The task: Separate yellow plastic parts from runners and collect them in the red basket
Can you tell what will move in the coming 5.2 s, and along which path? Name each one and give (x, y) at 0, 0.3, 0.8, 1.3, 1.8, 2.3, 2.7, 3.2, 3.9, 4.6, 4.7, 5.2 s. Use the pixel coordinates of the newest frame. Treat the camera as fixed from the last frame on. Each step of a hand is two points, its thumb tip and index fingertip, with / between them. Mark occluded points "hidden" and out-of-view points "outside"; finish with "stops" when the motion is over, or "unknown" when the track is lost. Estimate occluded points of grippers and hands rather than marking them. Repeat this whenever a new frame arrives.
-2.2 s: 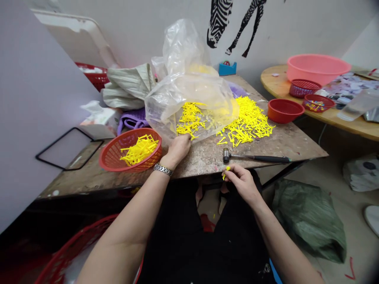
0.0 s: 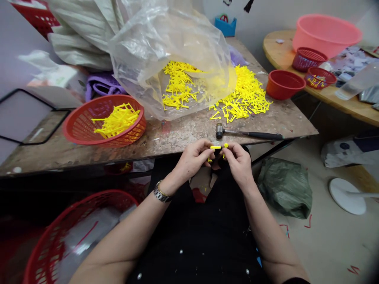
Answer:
small black-handled mallet: (242, 134) (242, 134) (242, 134) (242, 134) (242, 134) (242, 134) (242, 134) (241, 134) (233, 130) (238, 119) (224, 135) (227, 134)
yellow plastic pin part: (225, 149) (223, 151) (223, 152) (224, 151) (224, 152) (226, 152) (223, 150) (204, 131) stops
yellow L-shaped plastic part: (214, 148) (217, 149) (219, 150) (220, 150) (220, 151) (221, 149) (218, 142) (204, 124) (206, 127) stops
left hand: (215, 150)/(216, 150) (218, 152)/(221, 151) (219, 152)/(220, 155) (218, 152)/(220, 156) (217, 154)/(220, 159) (219, 152)/(222, 151) (213, 147)/(214, 153) (199, 128)/(199, 133) stops
right hand: (223, 148)/(221, 150) (222, 151)/(218, 151) (223, 153)/(217, 151) (225, 153)/(219, 151) (225, 155)/(220, 156) (225, 153)/(223, 152) (228, 149)/(227, 148) (247, 137)/(245, 133) (239, 142)/(235, 140) (240, 139)/(233, 125) (235, 142)/(228, 132) (234, 143)/(228, 133)

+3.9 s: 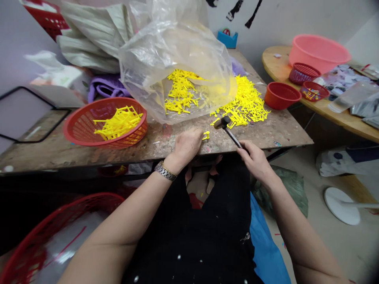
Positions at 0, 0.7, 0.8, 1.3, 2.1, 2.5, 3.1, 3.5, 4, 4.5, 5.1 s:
small black-handled mallet: (233, 137) (240, 127) (225, 141) (228, 140) (233, 146) (238, 144) (237, 142) (241, 141) stops
yellow L-shaped plastic part: (207, 133) (208, 133) (207, 134) (207, 134) (203, 129) (199, 130) hidden hidden hidden hidden hidden
left hand: (200, 136)/(200, 139) (201, 136)/(202, 139) (202, 136)/(202, 139) (201, 136)/(202, 139) (197, 132)/(199, 135) (192, 133)/(194, 138) (101, 106)/(101, 101) (171, 123)/(176, 122) (196, 138)/(201, 137) (202, 132)/(204, 128) (212, 140)/(211, 145)
right hand: (239, 148)/(234, 146) (241, 146)/(234, 132) (235, 149)/(228, 139) (234, 149)/(228, 140) (241, 150)/(237, 144) (243, 144)/(238, 140) (242, 138)/(237, 135) (226, 125)/(223, 126) (221, 123)/(220, 126) (219, 125)/(217, 128) (215, 133)/(212, 133)

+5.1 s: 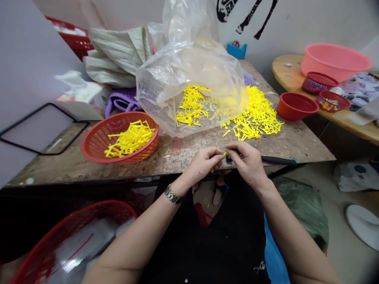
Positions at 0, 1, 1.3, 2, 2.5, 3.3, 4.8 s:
yellow plastic pin part: (225, 154) (235, 164) (229, 175) (242, 164) (233, 167) (235, 171) (235, 179)
yellow L-shaped plastic part: hidden hidden hidden (215, 146) (227, 174) (228, 178) (229, 179)
left hand: (225, 157)/(224, 162) (196, 123)/(198, 124) (195, 123)/(197, 124) (219, 147)/(214, 146) (229, 174)/(227, 179) (229, 179)/(228, 184) (229, 181)/(228, 187)
right hand: (229, 151)/(225, 149) (234, 165)/(232, 168) (230, 176)/(228, 180) (242, 168)/(238, 167) (236, 174)/(228, 169) (234, 177)/(230, 173) (238, 184)/(231, 175)

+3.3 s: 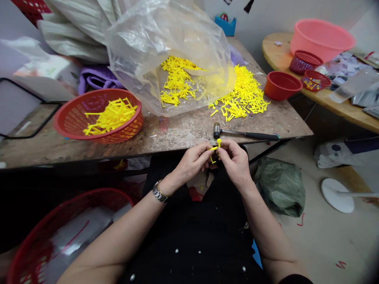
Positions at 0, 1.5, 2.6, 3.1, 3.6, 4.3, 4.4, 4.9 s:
yellow plastic pin part: (219, 144) (220, 151) (222, 155) (217, 159) (220, 159) (223, 155) (222, 155) (202, 136)
yellow L-shaped plastic part: (213, 151) (215, 152) (216, 155) (213, 158) (216, 158) (217, 152) (216, 152) (199, 128)
left hand: (214, 151)/(214, 157) (214, 153)/(214, 160) (219, 157)/(217, 162) (213, 158)/(213, 164) (215, 159)/(215, 166) (214, 158)/(214, 165) (214, 157)/(213, 165) (195, 133)/(195, 139)
right hand: (218, 149)/(215, 146) (223, 156)/(216, 148) (222, 162)/(219, 151) (218, 162)/(215, 154) (221, 162)/(214, 157) (222, 157)/(220, 152) (221, 156)/(219, 152) (244, 138)/(241, 131)

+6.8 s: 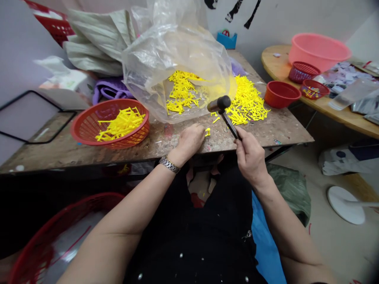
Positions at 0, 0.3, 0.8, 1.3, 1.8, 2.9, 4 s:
small black-handled mallet: (229, 125) (226, 135) (228, 132) (231, 139) (233, 144) stops
yellow plastic pin part: (208, 134) (208, 134) (209, 134) (208, 134) (192, 138) hidden hidden
yellow L-shaped plastic part: (208, 129) (208, 130) (209, 130) (208, 130) (190, 131) hidden hidden
left hand: (203, 132)/(202, 136) (203, 132)/(203, 135) (204, 133)/(202, 135) (204, 133)/(204, 136) (184, 134)/(187, 136) (113, 123)/(114, 124) (106, 125)/(119, 126)
right hand: (236, 142)/(230, 127) (233, 144)/(226, 133) (234, 145)/(228, 131) (238, 148)/(232, 137) (241, 148)/(236, 142) (238, 144)/(236, 139) (239, 144)/(236, 138)

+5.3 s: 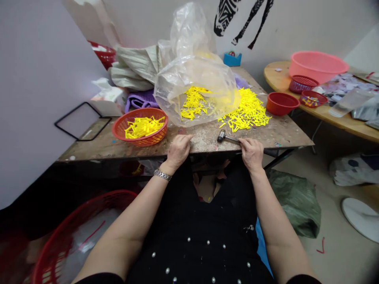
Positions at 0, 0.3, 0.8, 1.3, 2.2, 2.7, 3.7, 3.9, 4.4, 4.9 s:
left hand: (188, 142)/(195, 137) (190, 142)/(196, 138) (190, 142)/(196, 140) (190, 143)/(195, 139) (192, 139)/(197, 136) (194, 118)/(197, 115) (196, 118)/(199, 117) (197, 117)/(196, 117) (196, 115)/(198, 118) (203, 120)/(205, 123)

